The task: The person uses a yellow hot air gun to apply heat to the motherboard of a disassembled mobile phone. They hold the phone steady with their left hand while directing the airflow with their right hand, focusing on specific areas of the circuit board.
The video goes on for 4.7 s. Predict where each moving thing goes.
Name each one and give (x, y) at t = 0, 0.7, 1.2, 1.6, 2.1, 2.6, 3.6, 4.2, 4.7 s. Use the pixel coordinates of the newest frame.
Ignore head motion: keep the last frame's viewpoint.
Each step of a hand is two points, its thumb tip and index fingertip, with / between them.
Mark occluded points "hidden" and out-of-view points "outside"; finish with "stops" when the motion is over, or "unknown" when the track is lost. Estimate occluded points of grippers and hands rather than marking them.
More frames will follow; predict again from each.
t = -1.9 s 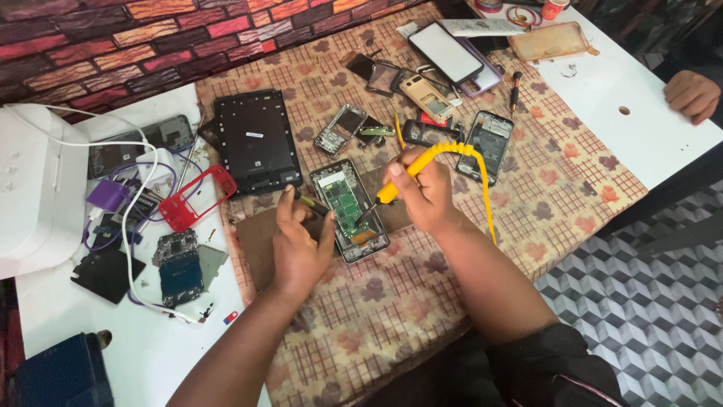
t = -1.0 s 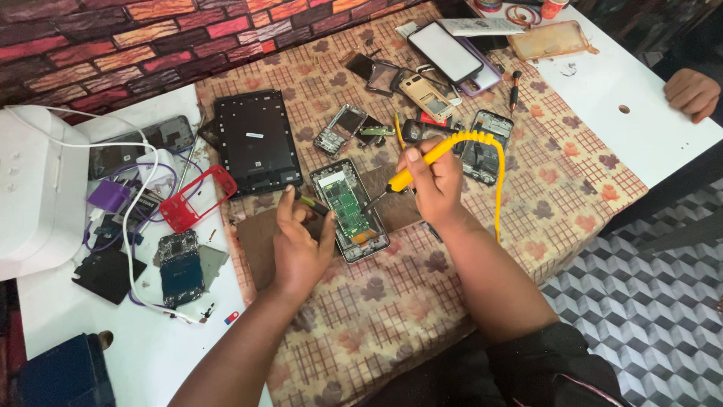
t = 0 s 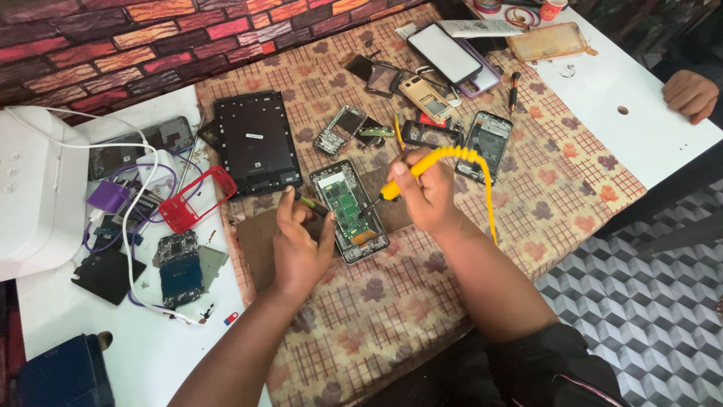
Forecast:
yellow soldering iron (heat tool) with cord: (412, 173) (408, 185) (419, 175) (413, 174) (402, 194) (409, 184) (414, 173) (408, 184) (403, 191)
right hand: (399, 168)/(399, 172) (390, 182)/(394, 185) (408, 167)/(411, 169) (398, 169)/(403, 171) (384, 193)/(391, 192) (391, 182)/(396, 183) (401, 167)/(404, 172) (391, 182)/(395, 184) (383, 190)/(391, 196)

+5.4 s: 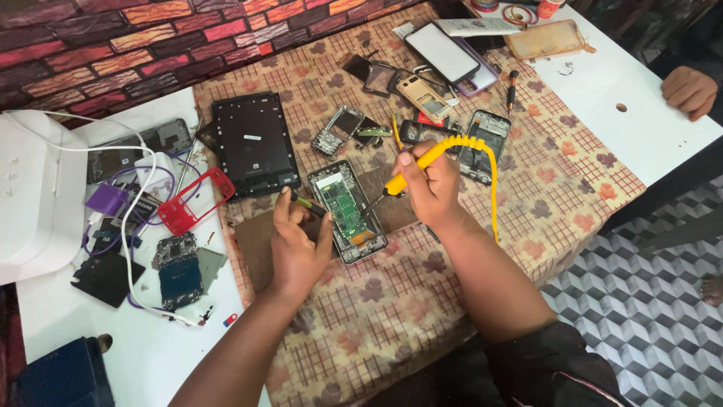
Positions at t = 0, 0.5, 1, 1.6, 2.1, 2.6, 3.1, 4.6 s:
yellow soldering iron (heat tool) with cord: (417, 167) (411, 175) (405, 186) (428, 150) (421, 150) (417, 158) (414, 163) (417, 156)
right hand: (407, 159)/(408, 163) (396, 171)/(401, 174) (385, 184)/(391, 185) (427, 132)/(426, 136) (418, 133)/(417, 134) (411, 146)/(412, 152) (404, 154)/(406, 159) (409, 143)/(411, 151)

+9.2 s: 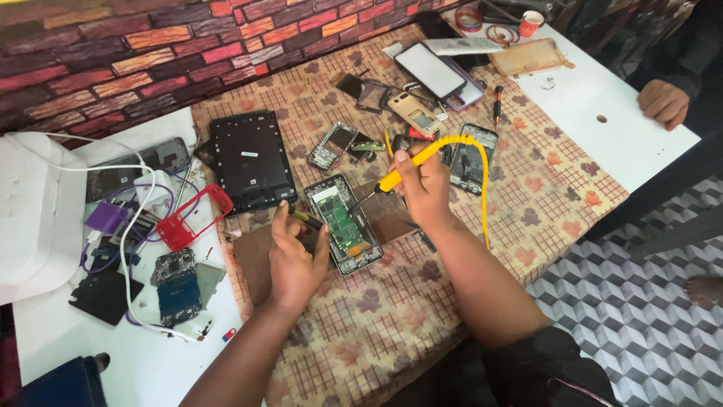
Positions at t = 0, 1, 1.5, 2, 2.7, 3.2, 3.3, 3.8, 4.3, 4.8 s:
right hand: (401, 157)/(403, 162) (396, 157)/(402, 160) (394, 160)/(399, 159) (391, 161)/(397, 161) (390, 162)/(398, 162) (388, 163)/(396, 162) stops

